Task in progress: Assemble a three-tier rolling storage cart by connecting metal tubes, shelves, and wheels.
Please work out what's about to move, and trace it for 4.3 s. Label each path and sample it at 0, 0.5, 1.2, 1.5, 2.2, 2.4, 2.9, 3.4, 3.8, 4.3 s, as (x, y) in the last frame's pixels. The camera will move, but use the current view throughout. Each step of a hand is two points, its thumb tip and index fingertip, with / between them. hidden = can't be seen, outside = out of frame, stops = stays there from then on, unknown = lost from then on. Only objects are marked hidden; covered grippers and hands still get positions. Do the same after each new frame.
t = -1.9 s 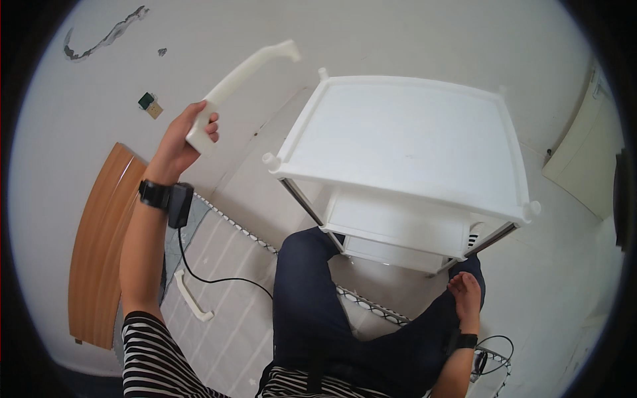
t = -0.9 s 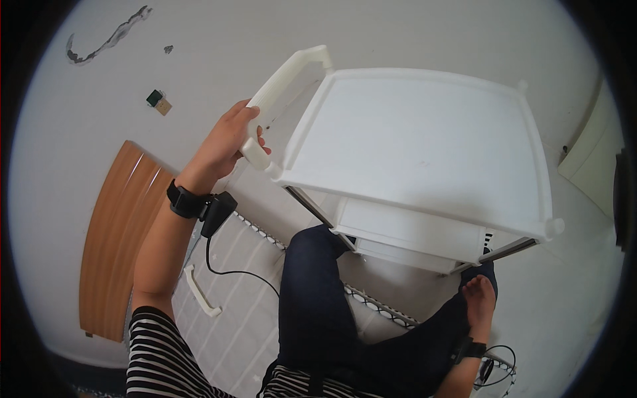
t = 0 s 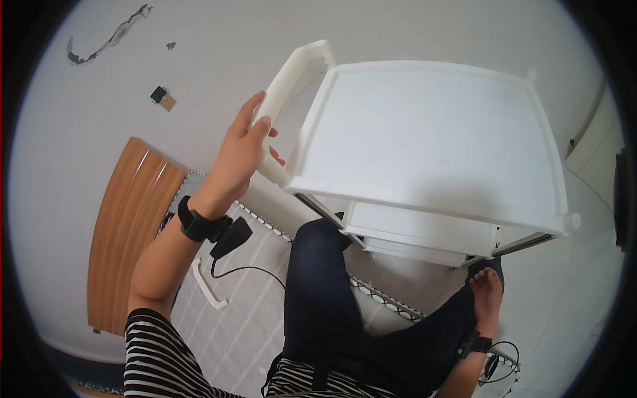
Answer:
cream plastic cart handle: (278, 92) (277, 120) (271, 129) (270, 131) (273, 139) (268, 117) (271, 101) stops
cream plastic cart handle: (205, 288) (205, 288) (205, 288) (205, 288) (205, 288) (205, 288) (205, 288) (202, 281) (203, 280) (210, 270)
white three-tier cart: (433, 134) (449, 153) (434, 147) stops
left hand: (269, 119)/(266, 98) (244, 131)/(263, 131) (310, 58)/(309, 45) (310, 66)/(312, 56) (304, 218)/(306, 178) (293, 190)/(291, 168) (260, 179)/(245, 151) (234, 297)/(223, 297) (219, 306)/(219, 298) (223, 288)/(218, 281)
right hand: (493, 272)/(488, 270) (496, 276)/(492, 273) (494, 274)/(488, 271) (494, 274)/(488, 271) (494, 274)/(490, 271) (494, 274)/(489, 271) (492, 293)/(488, 289) (438, 287)/(441, 282) (436, 288)/(436, 286) (433, 287)/(434, 285)

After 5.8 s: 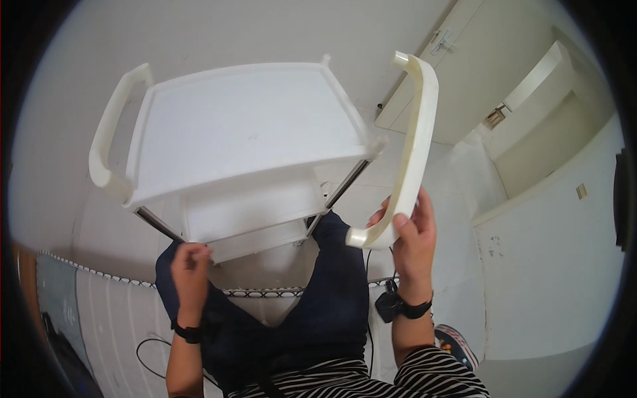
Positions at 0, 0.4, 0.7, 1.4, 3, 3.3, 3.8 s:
cream plastic cart handle: (419, 144) (467, 146) (451, 216) (405, 200) (376, 90) (374, 87) (368, 86)
white three-tier cart: (249, 124) (249, 122) (237, 112) (231, 119) stops
left hand: (209, 253)/(202, 246) (181, 236)/(166, 223) (159, 213)/(151, 204) (349, 298)/(386, 274) (385, 157)/(385, 141) stops
right hand: (399, 214)/(404, 182) (414, 195)/(422, 171) (420, 196)/(428, 178) (398, 185)/(419, 166) (325, 237)/(323, 235) stops

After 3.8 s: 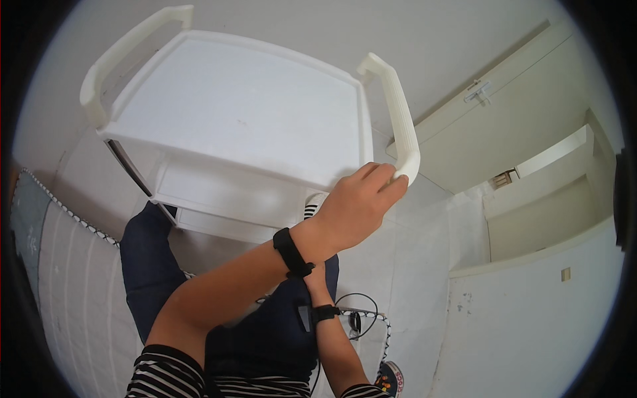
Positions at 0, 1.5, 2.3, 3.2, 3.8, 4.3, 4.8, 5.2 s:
cream plastic cart handle: (401, 114) (400, 111) (402, 111) (402, 111) (401, 112) (403, 117) (406, 125) (409, 128)
left hand: (395, 196)/(401, 182) (417, 184)/(397, 141) (418, 186)/(400, 141) (414, 187)/(399, 142) (415, 185)/(414, 140) (405, 188)/(416, 152) (390, 202)/(396, 149) (389, 200)/(404, 156)

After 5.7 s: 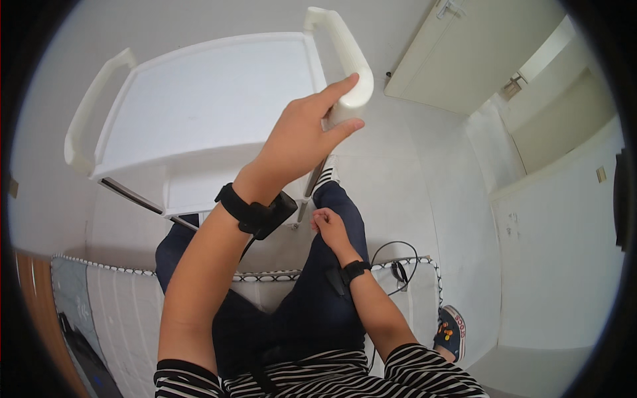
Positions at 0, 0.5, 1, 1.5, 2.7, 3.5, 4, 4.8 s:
cream plastic cart handle: (347, 49) (346, 107) hidden hidden (335, 103) stops
white three-tier cart: (209, 101) (236, 100) stops
silver wristwatch with leather strap: (399, 275) (399, 275) (402, 273) (416, 276) (389, 217) (416, 216) stops
left hand: (360, 127)/(353, 81) (339, 124)/(326, 74) (178, 258)/(181, 255) (166, 254)/(169, 250) stops
right hand: (317, 215)/(314, 215) (359, 244)/(358, 241) (398, 283)/(409, 271) (408, 273)/(420, 277) (368, 222)/(413, 202) (399, 223)/(432, 213) stops

